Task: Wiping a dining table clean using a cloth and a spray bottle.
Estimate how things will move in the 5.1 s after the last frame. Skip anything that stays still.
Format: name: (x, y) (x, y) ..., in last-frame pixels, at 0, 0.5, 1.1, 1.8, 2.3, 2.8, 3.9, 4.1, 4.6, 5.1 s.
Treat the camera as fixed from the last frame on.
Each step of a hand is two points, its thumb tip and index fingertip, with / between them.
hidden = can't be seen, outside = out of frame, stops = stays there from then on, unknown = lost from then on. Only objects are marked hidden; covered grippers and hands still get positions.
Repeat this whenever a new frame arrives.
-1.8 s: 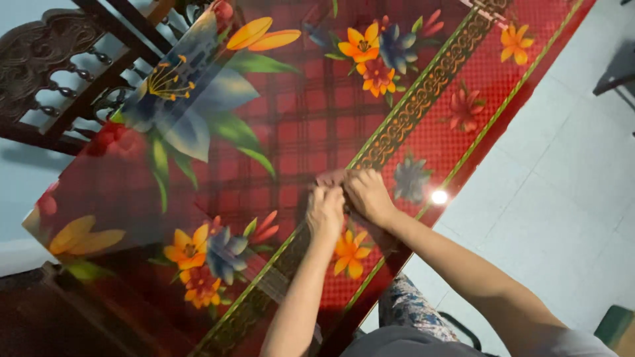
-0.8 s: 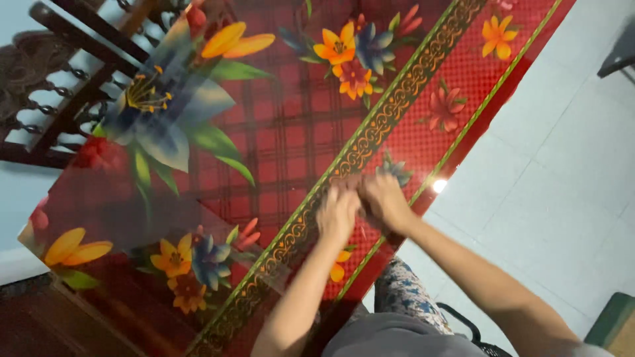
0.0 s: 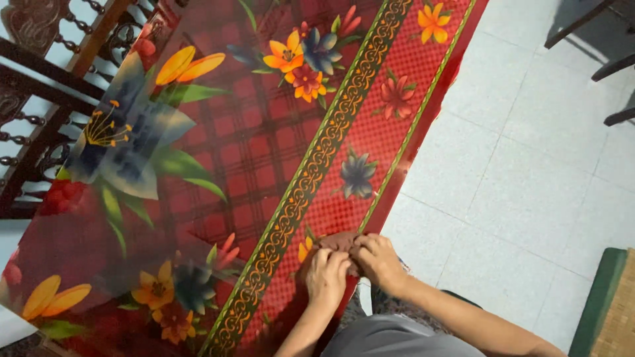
pinkish-brown wiping cloth: (341, 245) (383, 146) (383, 181) (390, 144) (311, 160) (197, 125) (144, 92) (182, 99) (313, 125) (342, 121)
left hand: (348, 261)/(344, 255) (386, 159)/(384, 154) (390, 196)/(386, 191) (410, 155)/(403, 153) (330, 158)/(325, 156) (216, 128)/(212, 126) (164, 94)/(159, 93) (201, 102)/(195, 102) (330, 129)/(322, 127) (354, 127)/(350, 128)
right hand: (354, 266)/(354, 253) (392, 154)/(394, 151) (396, 193)/(393, 185) (414, 152)/(403, 140) (330, 156)/(320, 156) (216, 123)/(206, 120) (154, 83)/(151, 84) (195, 91)/(191, 92) (332, 123)/(324, 119) (357, 112)/(348, 114)

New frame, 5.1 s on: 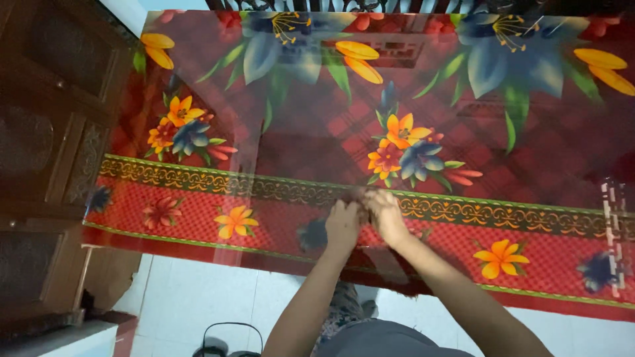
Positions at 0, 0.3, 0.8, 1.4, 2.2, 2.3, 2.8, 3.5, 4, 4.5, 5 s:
pinkish-brown wiping cloth: (357, 199) (348, 145) (342, 54) (343, 10) (366, 124) (369, 146) (382, 241) (381, 99) (369, 26) (372, 20) (397, 113)
left hand: (357, 212)/(355, 209) (351, 157)/(349, 156) (346, 62)/(342, 64) (342, 19)/(342, 19) (373, 138)/(370, 134) (374, 160)/(373, 155) (388, 259)/(387, 253) (385, 113)/(383, 110) (372, 34)/(371, 41) (373, 25)/(369, 32) (401, 130)/(401, 126)
right hand: (370, 209)/(364, 202) (360, 156)/(356, 148) (353, 63)/(350, 61) (352, 16)/(348, 13) (380, 132)/(377, 130) (383, 156)/(381, 154) (396, 257)/(392, 251) (392, 106)/(389, 102) (379, 31)/(378, 29) (382, 24)/(380, 22) (410, 120)/(406, 117)

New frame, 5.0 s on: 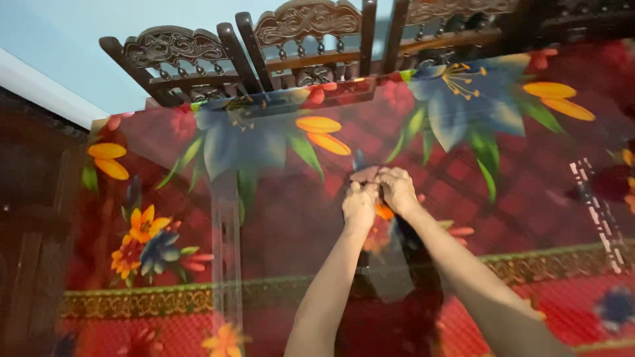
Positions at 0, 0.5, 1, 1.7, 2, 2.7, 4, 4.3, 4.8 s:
pinkish-brown wiping cloth: (366, 177) (413, 316) (383, 211) (347, 84) (349, 84) (394, 226) (250, 152) (231, 178) (283, 316)
left hand: (374, 192)/(373, 187) (420, 338)/(420, 328) (386, 225)/(382, 219) (351, 91)/(349, 92) (352, 91)/(350, 90) (402, 244)/(398, 239) (254, 162)/(254, 162) (233, 192)/(234, 190) (291, 329)/(287, 324)
right hand: (381, 182)/(376, 181) (431, 348)/(423, 336) (398, 238)/(392, 215) (362, 97)/(355, 86) (363, 98)/(354, 88) (415, 248)/(405, 232) (266, 161)/(260, 154) (256, 192)/(242, 178) (307, 326)/(290, 312)

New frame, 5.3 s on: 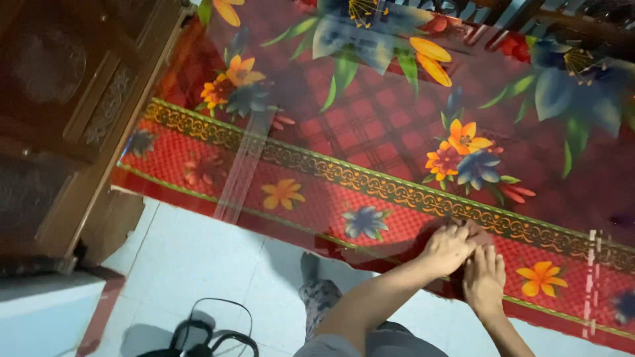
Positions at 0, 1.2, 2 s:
pinkish-brown wiping cloth: (472, 237) (551, 247) (621, 303)
left hand: (469, 249)/(471, 241) (420, 257)/(425, 248) (426, 277)/(426, 271)
right hand: (464, 265)/(473, 246) (540, 256)/(547, 257) (609, 309)/(610, 312)

